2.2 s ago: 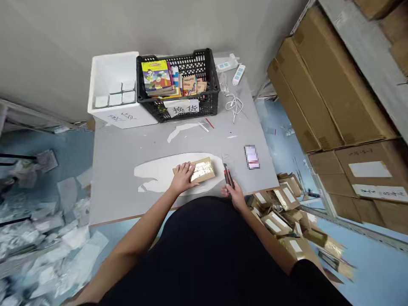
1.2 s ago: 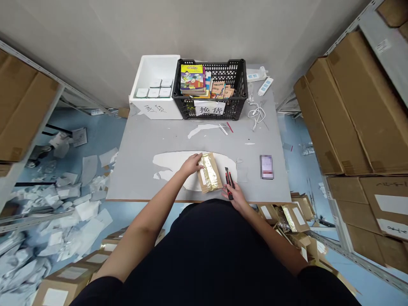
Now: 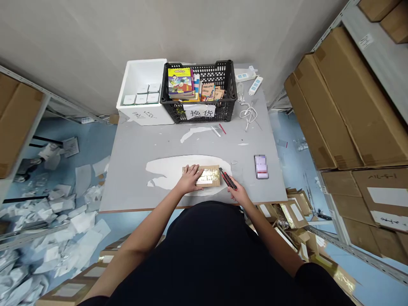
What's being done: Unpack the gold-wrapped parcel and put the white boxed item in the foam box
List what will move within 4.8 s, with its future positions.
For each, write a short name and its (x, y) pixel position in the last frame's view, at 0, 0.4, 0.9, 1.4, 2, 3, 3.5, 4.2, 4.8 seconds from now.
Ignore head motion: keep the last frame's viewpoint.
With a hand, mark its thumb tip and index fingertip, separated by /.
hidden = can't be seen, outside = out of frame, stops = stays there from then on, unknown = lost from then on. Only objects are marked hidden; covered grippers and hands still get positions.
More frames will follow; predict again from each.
red and black utility knife: (228, 179) (224, 176) (223, 179) (223, 185) (227, 194) (219, 184) (226, 187) (230, 174) (178, 196)
left hand: (202, 190)/(204, 170) (203, 189)/(204, 171) (202, 189)/(204, 171) (203, 189)/(204, 172) (203, 190)/(204, 172) (203, 190)/(204, 172) (203, 190)/(204, 171) (195, 191)/(199, 183) (196, 188)/(201, 181)
right hand: (228, 189)/(230, 176) (228, 190)/(229, 177) (228, 196)/(229, 182) (229, 198)/(229, 183) (233, 202)/(232, 188) (228, 199)/(226, 185) (236, 201)/(236, 188) (240, 177)/(241, 172) (209, 175)/(201, 168)

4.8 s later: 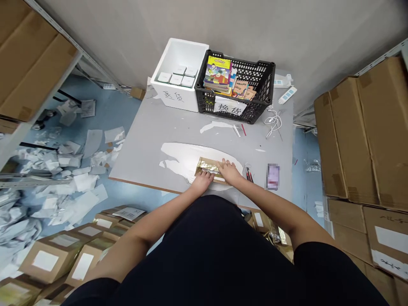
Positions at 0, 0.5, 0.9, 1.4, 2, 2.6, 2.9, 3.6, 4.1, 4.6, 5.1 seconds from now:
gold-taped cardboard parcel: (212, 171) (217, 169) (216, 171) (216, 171) (215, 172) (217, 172) (214, 171) (216, 169) (214, 160) stops
white and green product box: hidden hidden hidden (216, 171) (216, 171) (216, 171) (216, 171) (212, 168) (220, 157) (225, 153) (214, 169)
left hand: (209, 180)/(215, 175) (214, 179)/(216, 170) (214, 181)/(216, 173) (214, 181)/(215, 173) (212, 193)/(216, 187) (209, 176)/(209, 178) (198, 172)/(201, 166) (200, 172)/(195, 156) (201, 160)/(191, 146) (198, 154)/(192, 141) (214, 181)/(207, 158)
right hand: (224, 172)/(218, 163) (223, 164)/(217, 159) (220, 168)/(216, 162) (211, 160)/(210, 160) (217, 154)/(216, 150) (221, 179)/(224, 177) (232, 177)/(229, 176) (226, 174)/(223, 167) (224, 164)/(225, 147) (228, 163)/(234, 145) (214, 172)/(217, 153)

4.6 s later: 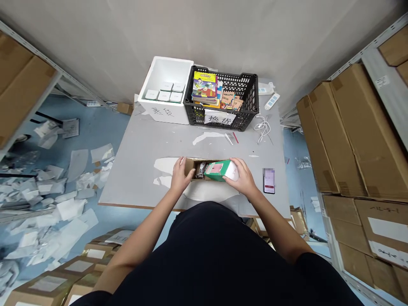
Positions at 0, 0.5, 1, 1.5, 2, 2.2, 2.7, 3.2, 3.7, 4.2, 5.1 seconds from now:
white and green product box: (221, 171) (212, 190) (199, 205) (200, 202) (200, 203) (200, 203) (200, 202) (200, 201) (201, 200) (195, 194) hidden
pink thermos bottle: hidden hidden hidden hidden hidden hidden hidden hidden (202, 202) (208, 196) (207, 202)
left hand: (193, 170)/(186, 156) (212, 197)/(203, 175) (198, 210)/(199, 193) (199, 209)/(200, 192) (204, 207)/(200, 190) (206, 208)/(200, 189) (206, 207)/(201, 190) (202, 204)/(201, 190) (195, 196)/(195, 202) (191, 190)/(191, 190) (204, 229)/(207, 195)
right hand: (225, 177)/(229, 159) (213, 192)/(213, 171) (203, 213)/(200, 195) (202, 207)/(201, 193) (211, 187)/(212, 186) (206, 197)/(201, 194) (202, 202)/(199, 196) (207, 206)/(203, 200) (207, 206)/(200, 199) (216, 202)/(219, 181) (217, 203)/(213, 182)

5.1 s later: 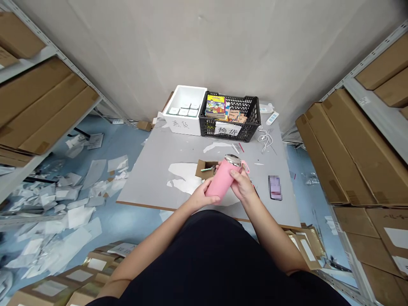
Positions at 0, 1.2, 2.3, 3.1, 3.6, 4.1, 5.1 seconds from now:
pink thermos bottle: (222, 178) (217, 187) (208, 180) (208, 180) (208, 187) (206, 187) hidden
left hand: (220, 199)/(220, 180) (217, 206)/(215, 187) unknown
right hand: (231, 171)/(227, 162) (221, 188)/(222, 165) (211, 187)/(217, 169) (211, 187)/(211, 171) (208, 196)/(204, 184) (208, 191)/(204, 183) (214, 182)/(213, 177)

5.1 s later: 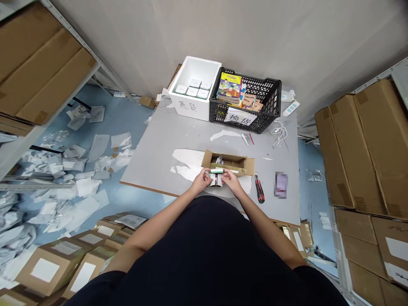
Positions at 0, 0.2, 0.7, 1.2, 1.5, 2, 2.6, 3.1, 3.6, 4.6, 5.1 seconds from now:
gold-taped cardboard parcel: (228, 163) (228, 163) (228, 163) (228, 163) (228, 163) (228, 163) (228, 163) (228, 163) (228, 163) (225, 165) (224, 174)
white and green product box: (216, 178) (217, 179) (217, 179) (217, 179) (215, 183) (195, 179) (160, 101) (167, 50) (183, 79) (185, 82) (185, 82)
left hand: (212, 180)/(212, 171) (212, 183)/(213, 176) (212, 187)/(214, 183) (213, 188)/(212, 172) (210, 190)/(210, 174) (189, 186)/(189, 172) (148, 104)/(148, 91) (157, 45)/(156, 33) (177, 77)/(178, 72) (206, 163)/(206, 157) (209, 173)/(209, 173)
right hand: (222, 177)/(220, 170) (226, 179)/(221, 175) (221, 185)/(220, 180) (219, 189)/(223, 177) (217, 190)/(220, 177) (199, 190)/(202, 171) (164, 114)/(169, 93) (168, 57)/(172, 40) (183, 84)/(186, 77) (242, 168)/(251, 166) (247, 189)/(245, 189)

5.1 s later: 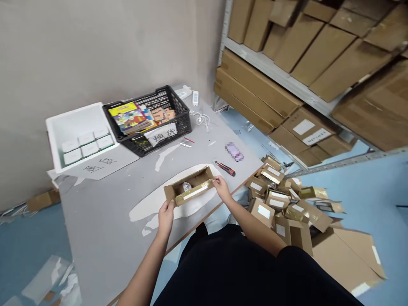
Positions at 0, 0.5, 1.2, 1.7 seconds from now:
gold-taped cardboard parcel: (190, 187) (260, 199) (342, 208) (342, 221)
left hand: (174, 201)/(176, 200) (259, 200)/(252, 202) (338, 197)/(332, 192) (314, 210)/(306, 208)
right hand: (213, 180)/(213, 181) (291, 209)/(287, 209) (375, 235)/(373, 232) (328, 253)/(321, 250)

